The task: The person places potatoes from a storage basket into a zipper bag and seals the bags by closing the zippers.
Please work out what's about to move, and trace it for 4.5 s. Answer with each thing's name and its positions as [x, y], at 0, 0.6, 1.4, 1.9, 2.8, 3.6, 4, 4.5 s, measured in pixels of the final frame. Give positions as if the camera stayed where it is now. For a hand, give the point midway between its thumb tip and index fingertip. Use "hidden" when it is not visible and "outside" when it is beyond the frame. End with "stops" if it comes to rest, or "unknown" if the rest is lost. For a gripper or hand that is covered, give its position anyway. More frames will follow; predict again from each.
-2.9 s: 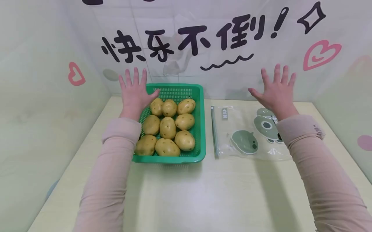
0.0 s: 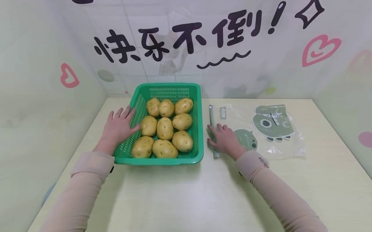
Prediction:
clear zipper bag with green dinosaur print: [257, 131] [258, 130] [260, 126] [259, 121] [260, 114] [256, 105] stops
right hand: [202, 132] [208, 132] [217, 127] [224, 123] [242, 111] [243, 101] [244, 100] [239, 100]

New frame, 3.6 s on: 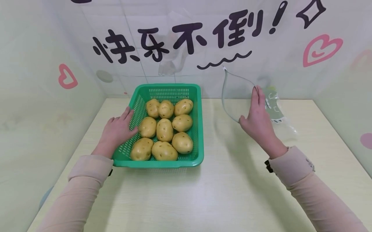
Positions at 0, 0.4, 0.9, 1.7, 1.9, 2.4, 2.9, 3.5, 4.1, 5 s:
left hand: [131, 118] [130, 119] [131, 118] [131, 119] [131, 119] [135, 104] [147, 95] [156, 93] [157, 100] [162, 107]
right hand: [244, 102] [245, 101] [240, 101] [240, 101] [240, 101] [237, 103] [234, 104] stops

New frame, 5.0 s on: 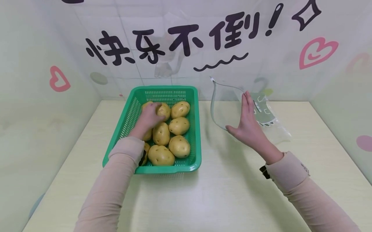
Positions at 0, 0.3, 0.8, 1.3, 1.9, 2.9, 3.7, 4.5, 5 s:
clear zipper bag with green dinosaur print: [249, 112] [249, 112] [250, 112] [251, 112] [252, 112] hidden [245, 113] [240, 109] [236, 109]
yellow potato: [163, 112] [163, 112] [163, 112] [162, 111] [160, 99] [200, 97] [224, 118] [256, 134] [252, 136]
left hand: [158, 109] [159, 110] [158, 110] [156, 107] [151, 95] [191, 94] [209, 98] [210, 117] [200, 102]

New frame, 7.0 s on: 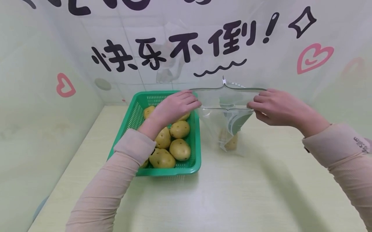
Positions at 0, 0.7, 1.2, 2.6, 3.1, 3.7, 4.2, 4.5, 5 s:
left hand: [190, 102] [188, 106] [186, 103] [161, 112] [159, 120] [160, 126] [162, 128] stops
right hand: [250, 109] [240, 113] stops

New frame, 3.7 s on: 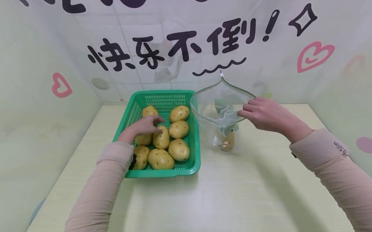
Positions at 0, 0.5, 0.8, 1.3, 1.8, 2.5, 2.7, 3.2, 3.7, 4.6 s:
long yellow potato: [161, 137] [161, 137] [161, 138] [161, 138] [160, 137] [161, 137] [160, 135] [159, 125] [158, 112] [172, 93]
left hand: [159, 126] [160, 129] [160, 130] [159, 130] [159, 130] [158, 130] [157, 128] [154, 119] [151, 106] [161, 87]

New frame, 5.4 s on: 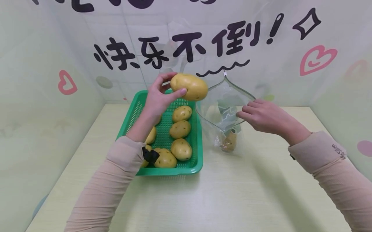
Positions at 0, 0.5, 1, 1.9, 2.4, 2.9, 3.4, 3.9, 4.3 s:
long yellow potato: [189, 87] [202, 90] [206, 94] [212, 113] [215, 135] stops
left hand: [176, 82] [190, 85] [197, 90] [201, 89] [185, 88] [176, 95] [175, 100] [173, 107] [174, 114]

